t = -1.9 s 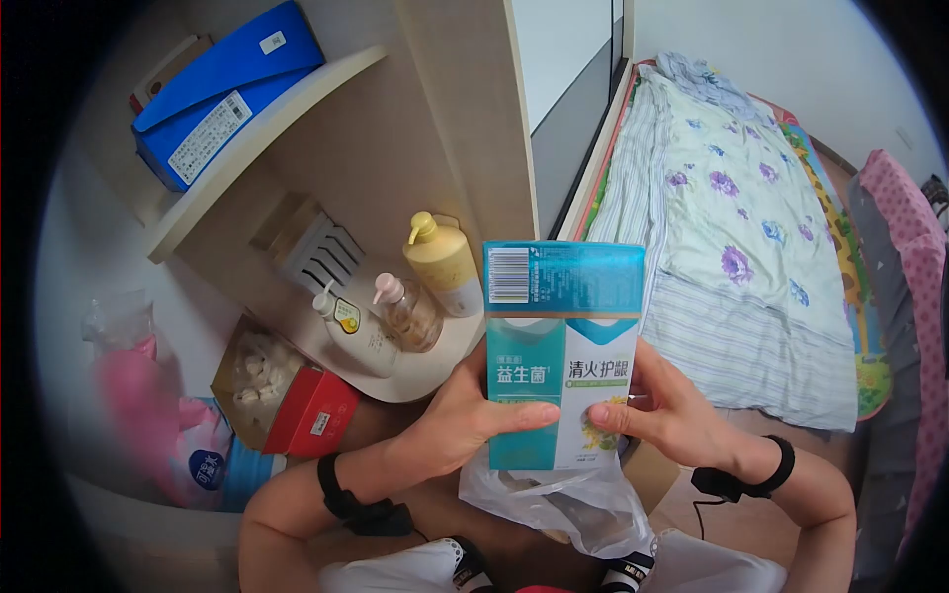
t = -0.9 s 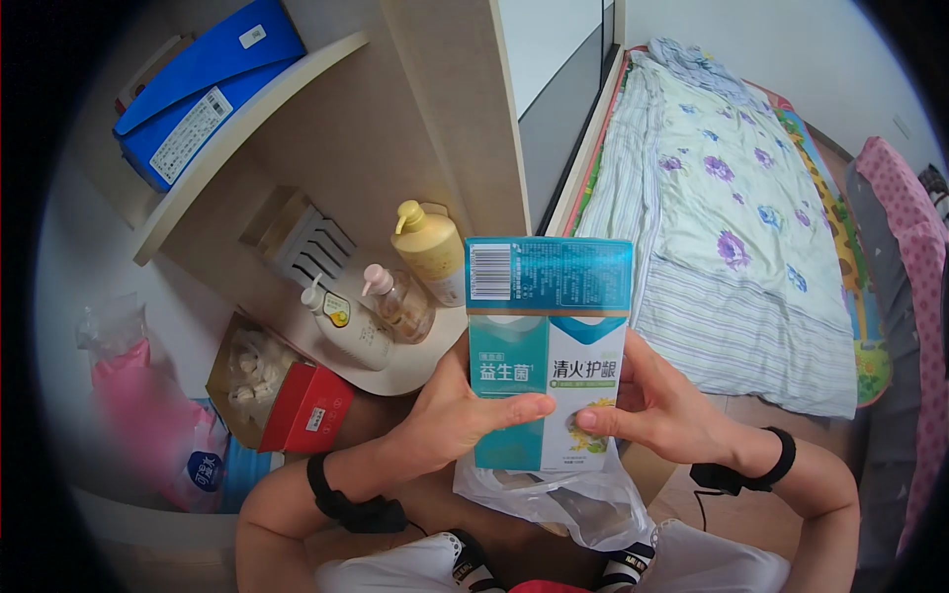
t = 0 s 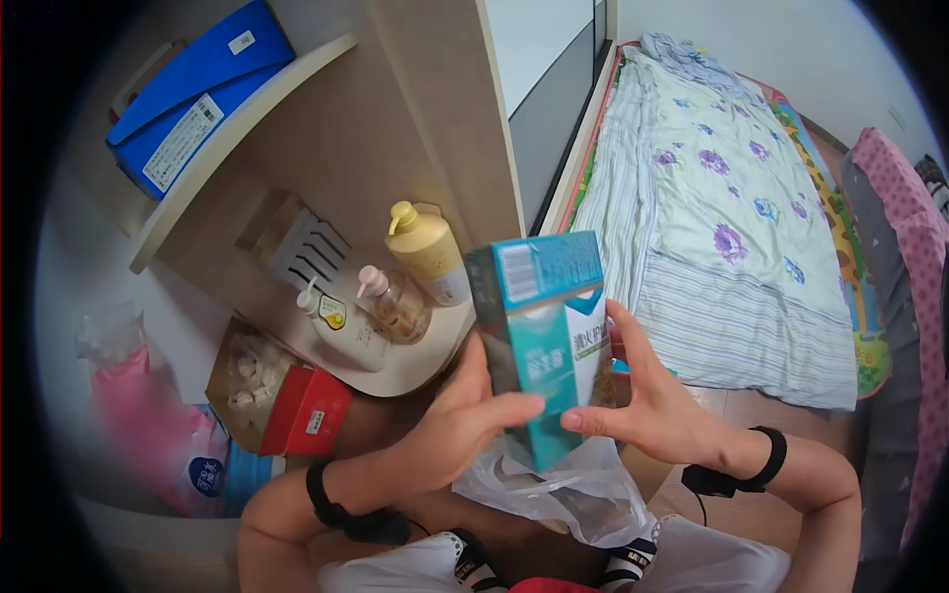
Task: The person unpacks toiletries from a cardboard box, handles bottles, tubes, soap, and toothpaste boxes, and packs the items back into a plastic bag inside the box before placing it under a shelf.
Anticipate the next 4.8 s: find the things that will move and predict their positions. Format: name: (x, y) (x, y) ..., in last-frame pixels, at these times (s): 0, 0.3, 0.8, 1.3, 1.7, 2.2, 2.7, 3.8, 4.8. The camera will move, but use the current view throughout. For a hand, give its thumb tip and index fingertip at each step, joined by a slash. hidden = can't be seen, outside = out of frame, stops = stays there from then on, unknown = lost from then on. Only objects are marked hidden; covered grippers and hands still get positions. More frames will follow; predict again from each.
Cnice toothpaste twin pack: (546, 344) (556, 359) (579, 345) (545, 347) (546, 349) (560, 370) (560, 373) (580, 333) (604, 291)
white plastic bag: (556, 489) (558, 494) (554, 499) (549, 498) (539, 495) (527, 502) (522, 504) (524, 493) (569, 461)
left hand: (540, 402)/(526, 324) (548, 437)/(540, 341) (567, 430)/(558, 362) (537, 399)/(516, 321) (514, 381)/(511, 324) (485, 332)/(519, 324) (472, 324)/(520, 332) (466, 327)/(518, 341) (409, 343)/(418, 270)
right hand: (564, 427)/(604, 308) (568, 439)/(613, 309) (641, 331)/(578, 337) (608, 342)/(560, 351) (576, 403)/(558, 369) (556, 441)/(546, 413) (555, 444)/(544, 410) (593, 371)/(583, 336) (675, 360)/(653, 283)

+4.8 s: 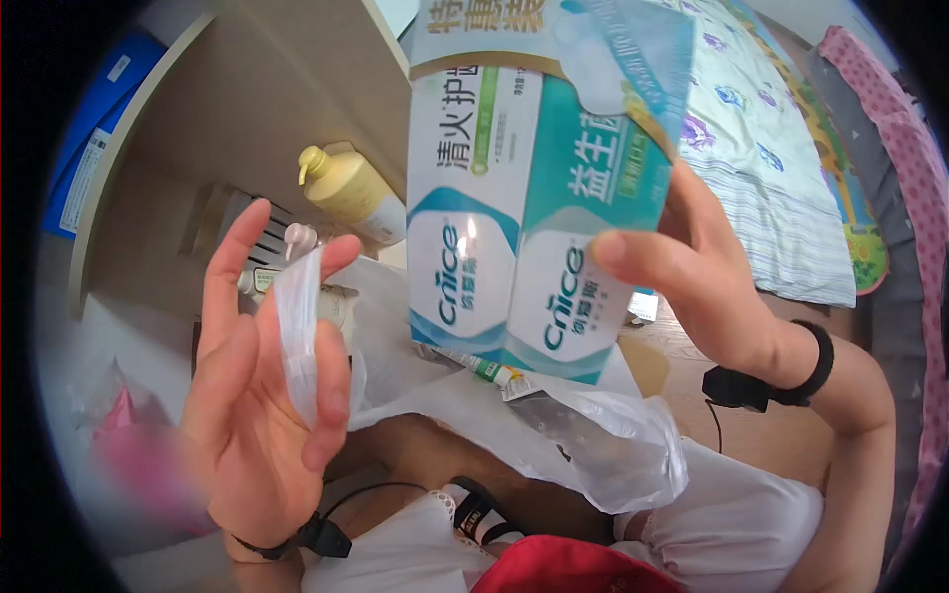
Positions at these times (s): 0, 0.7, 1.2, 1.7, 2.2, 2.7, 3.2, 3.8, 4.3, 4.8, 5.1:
Cnice toothpaste twin pack: (541, 185) (540, 296) (527, 334) (538, 388) (538, 388) (538, 388) (538, 388) hidden hidden hidden hidden
white plastic bag: (497, 408) (406, 343) (422, 387) (475, 384) (566, 372) (567, 365) (446, 382) (318, 390) (463, 391) (522, 368) (492, 367)
long teal and white toothpaste box: (642, 307) (642, 307) (642, 307) (642, 307) (642, 307) (595, 265) (621, 230) (490, 359) (497, 399) (471, 367) (471, 367)
left hand: (230, 295)/(268, 207) (158, 245)/(253, 188) (89, 411)/(260, 211) (163, 364)/(327, 233) outside (450, 551)/(473, 423) (208, 261)/(322, 209) (418, 510)/(427, 283) (410, 366)/(425, 313) (537, 481)/(528, 455) (553, 518)/(569, 496)
right hand: (617, 242)/(578, 150) (576, 350)/(570, 297) (571, 374)/(563, 327) (570, 339)/(556, 310) (624, 256)/(607, 204) (612, 316)/(576, 264) (692, 255)/(665, 208) (533, 411)/(512, 319) (545, 430)/(513, 357) (611, 512)/(586, 486) (548, 465)/(515, 453)

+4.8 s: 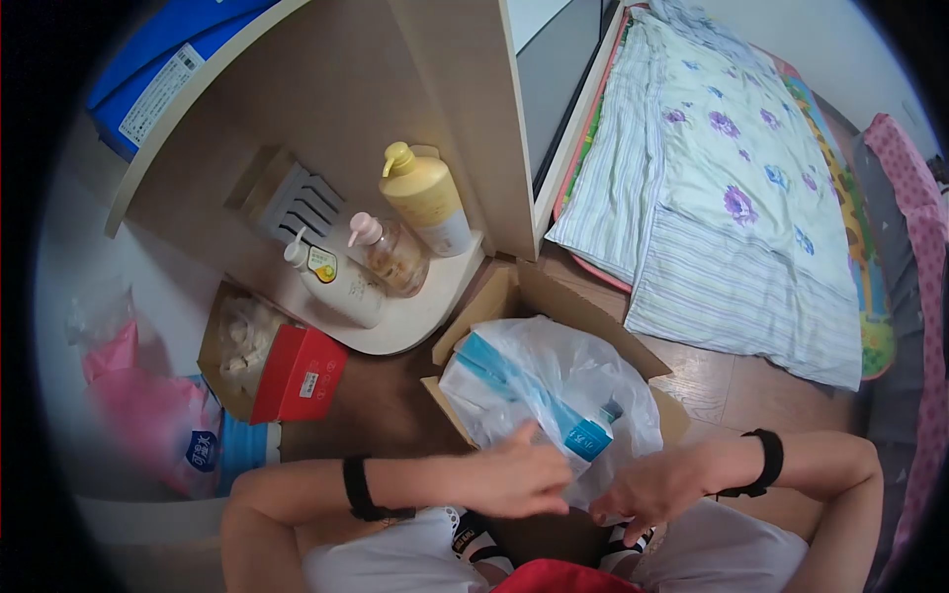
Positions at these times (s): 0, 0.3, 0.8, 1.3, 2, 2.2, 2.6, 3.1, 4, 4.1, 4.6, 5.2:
white plastic bag: (564, 400) (546, 394) (552, 402) (548, 408) (547, 426) (541, 420) (544, 417) (545, 418) (546, 443) (550, 437) (542, 420) (545, 422)
clear bottle with pink pump: (391, 255) (391, 255) (391, 255) (401, 272) (566, 361) (503, 305) stops
yellow pump bottle: (426, 200) (426, 200) (426, 200) (426, 200) (426, 200) (426, 200) (429, 199) (451, 221) (603, 341) (603, 350) (588, 333) (588, 333)
left hand: (558, 507)/(552, 482) (569, 543)/(589, 524) (459, 256)/(433, 194) (390, 238)/(368, 227) (522, 315)/(502, 330) (500, 293)/(483, 314) (419, 177)/(389, 145) (428, 176)/(420, 155) (566, 277)/(575, 255) (560, 297)/(567, 278) (330, 211)/(281, 196) (298, 239)/(302, 247)
right hand: (624, 544)/(601, 518) (591, 489)/(566, 474) (574, 492)/(560, 486) (573, 496)/(561, 485) (575, 497)/(563, 485) (578, 495)/(561, 485) (577, 489)/(554, 472) (574, 489)/(552, 473) (569, 485)/(550, 468) (571, 485)/(552, 470) (577, 487)/(554, 472) (577, 488)/(562, 475)

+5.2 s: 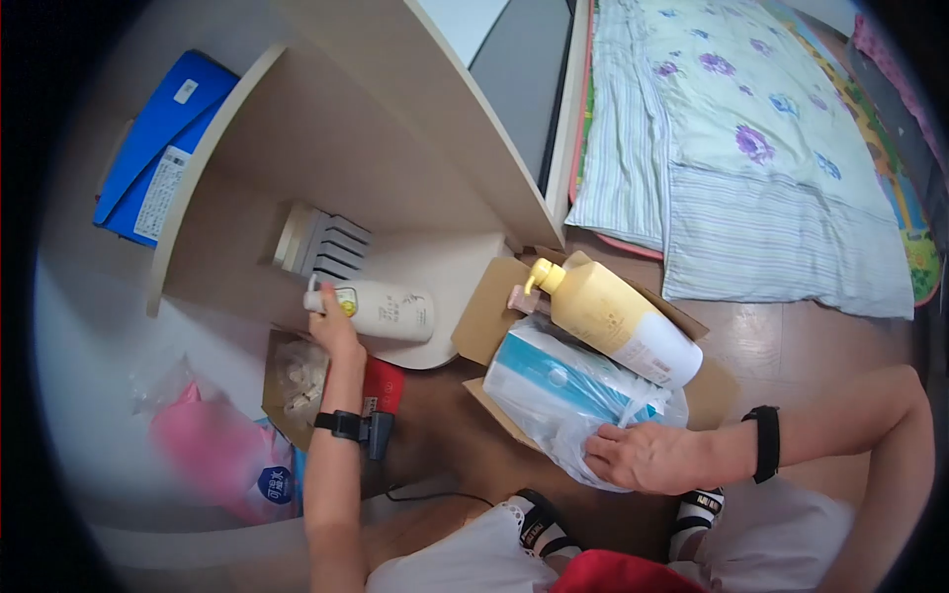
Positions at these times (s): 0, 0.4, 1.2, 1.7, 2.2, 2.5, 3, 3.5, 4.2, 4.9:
white plastic bag: (586, 408) (585, 429) (585, 429) (585, 429) (585, 429) (585, 429) (589, 419) (583, 415) (402, 328) (402, 328)
white pump bottle: (380, 310) (441, 296) (610, 382) (626, 395) (626, 395) (627, 411) (613, 387) (592, 373) (330, 263) (330, 263)
brown cardboard box: (590, 368) (590, 368) (590, 368) (590, 368) (588, 368) (576, 372) (576, 372) (576, 372) (594, 362) (517, 354)
left hand: (326, 280)/(333, 285) (328, 249)/(351, 247) (494, 311)/(504, 312) (504, 401)/(504, 418) (541, 426)/(544, 428) (540, 428)/(540, 448) (571, 455)/(581, 380) (593, 475)/(597, 445) (510, 413)/(496, 447) (433, 427)/(453, 420)
right hand: (623, 471)/(606, 460) (621, 393)/(607, 377) (682, 304)/(682, 315) (701, 337)/(685, 327) (674, 322)/(692, 319) (667, 438)/(662, 366) (628, 407)/(627, 321) (596, 404)/(583, 318) (668, 298)/(676, 277) (612, 255)/(625, 255)

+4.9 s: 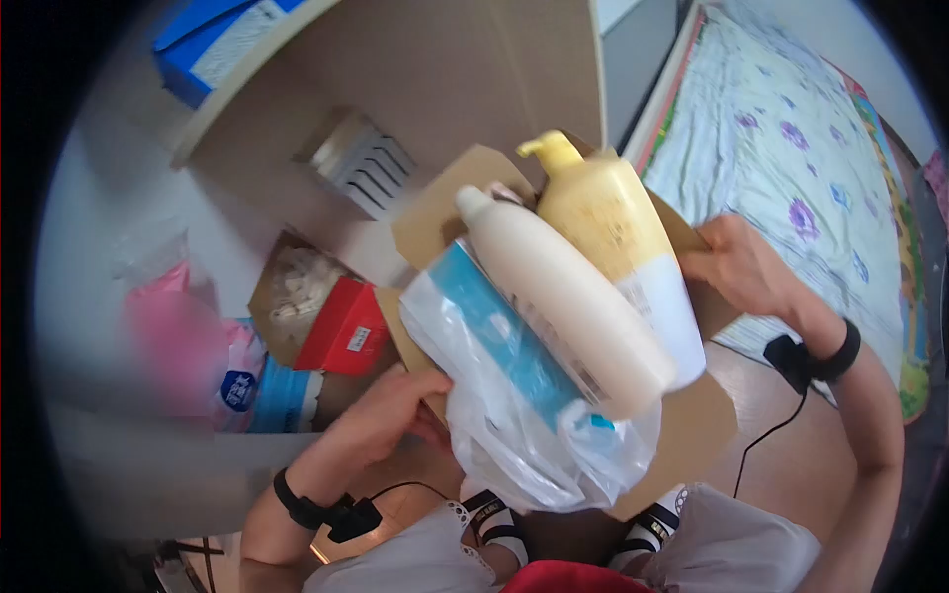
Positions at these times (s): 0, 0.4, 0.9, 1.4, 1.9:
brown cardboard box: (560, 329) (441, 232) (448, 213) (429, 184) (395, 175)
left hand: (451, 377)/(467, 376) (357, 270)/(374, 272) (398, 263)/(437, 273) (401, 227)/(419, 224) (421, 240)/(437, 242)
right hand: (682, 267)/(689, 272) (501, 142)/(511, 136) (557, 183)/(567, 200) (502, 187)/(514, 162) (463, 250)/(476, 258)

